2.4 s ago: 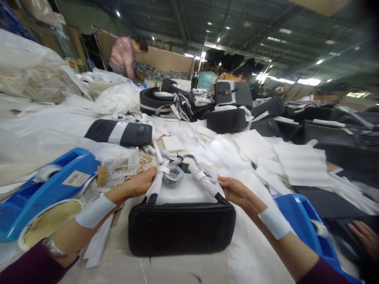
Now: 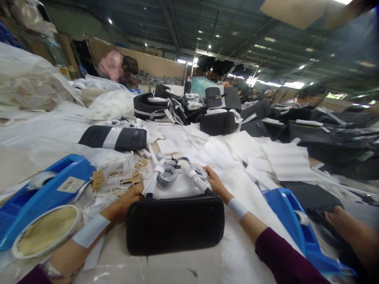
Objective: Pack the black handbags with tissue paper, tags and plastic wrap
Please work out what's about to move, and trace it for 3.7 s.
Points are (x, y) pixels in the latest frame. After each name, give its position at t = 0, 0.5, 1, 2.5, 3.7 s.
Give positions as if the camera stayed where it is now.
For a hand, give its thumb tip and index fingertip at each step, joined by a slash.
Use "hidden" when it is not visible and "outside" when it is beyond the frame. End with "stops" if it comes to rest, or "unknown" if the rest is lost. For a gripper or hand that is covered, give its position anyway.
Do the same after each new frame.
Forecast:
black handbag with wrapped handles: (176, 211) (173, 213) (175, 215) (173, 203) (155, 219)
left hand: (150, 202)/(153, 206) (149, 204)/(151, 208) (142, 201)/(155, 193) (135, 221)/(151, 196) (137, 230)/(133, 208)
right hand: (201, 177)/(202, 174) (206, 186)/(207, 183) (210, 202)/(212, 199) unknown

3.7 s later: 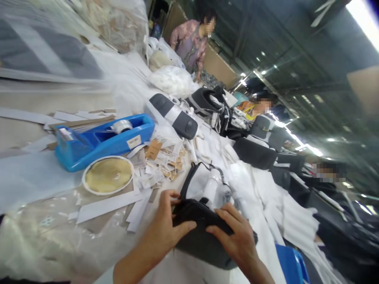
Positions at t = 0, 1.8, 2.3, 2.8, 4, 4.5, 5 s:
black handbag with wrapped handles: (208, 219) (246, 226) (241, 225) (224, 220) (222, 224) (212, 221) (211, 234)
right hand: (208, 224)/(212, 215) (250, 270)/(246, 248) (245, 254)/(241, 250) (251, 251)/(256, 224) (253, 230)/(247, 231) (241, 224)/(238, 232) (238, 232)/(235, 241)

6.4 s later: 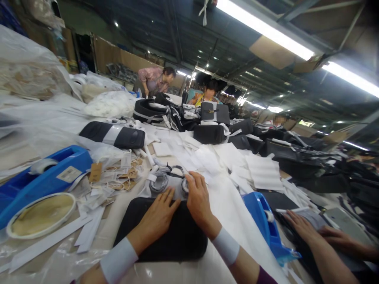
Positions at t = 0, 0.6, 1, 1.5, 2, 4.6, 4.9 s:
left hand: (169, 209)/(181, 199) (174, 184)/(183, 180) unknown
right hand: (191, 191)/(184, 178) (178, 205)/(173, 203) (180, 208)/(174, 205) (178, 206)/(175, 204) (179, 206)/(175, 204) (250, 210)/(243, 205) (242, 210)/(236, 205)

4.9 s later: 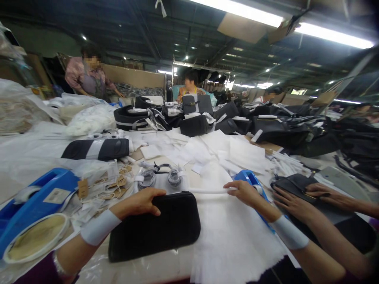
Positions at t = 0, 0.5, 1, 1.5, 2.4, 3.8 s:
white foam stick: (208, 191) (194, 194) hidden hidden hidden hidden
left hand: (157, 215)/(166, 194) (158, 215)/(167, 201) (158, 217)/(167, 199) (159, 216)/(167, 198) (159, 179)/(167, 176) (169, 170)/(169, 172)
right hand: (230, 192)/(224, 189) (205, 199)/(195, 197) (199, 204)/(192, 202) (189, 204)/(192, 207) (162, 203)/(159, 203) (215, 195)/(202, 190)

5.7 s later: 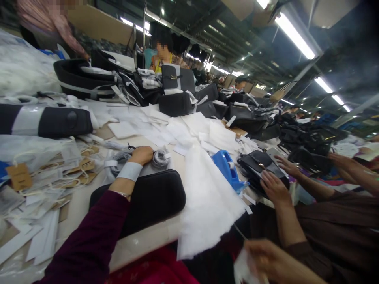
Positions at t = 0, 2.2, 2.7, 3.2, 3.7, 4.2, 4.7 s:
black handbag with wrapped handles: (142, 195) (144, 185) (145, 192) stops
translucent white wrapping strip: (244, 268) hidden hidden hidden (138, 139) (138, 146) (134, 162)
left hand: (150, 154)/(148, 155) (131, 143)/(134, 145) (127, 143)/(129, 139) (137, 141)/(141, 139) (133, 133)/(135, 132) (127, 130)/(134, 136) (135, 137)/(140, 143)

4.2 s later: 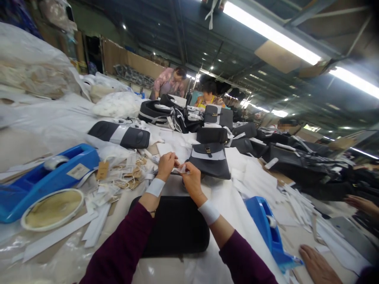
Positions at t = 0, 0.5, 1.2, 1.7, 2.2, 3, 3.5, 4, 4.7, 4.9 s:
translucent white wrapping strip: (179, 168) (173, 182) (172, 198) (173, 205) (174, 201) (172, 218) (171, 220) (168, 238) (167, 246) (170, 235)
left hand: (175, 153)/(178, 159) (178, 159)/(180, 165) (180, 164)/(180, 170) (185, 172)/(186, 175) (175, 215)/(179, 201) (176, 218)/(179, 202) (176, 217)/(179, 202) (174, 222)/(181, 213) (172, 235)/(181, 220) (170, 233)/(181, 220)
right hand: (181, 169)/(179, 172) (175, 187)/(173, 191) (170, 226)/(166, 229) (164, 242)/(167, 245) (168, 249)/(166, 250) outside outside outside outside outside

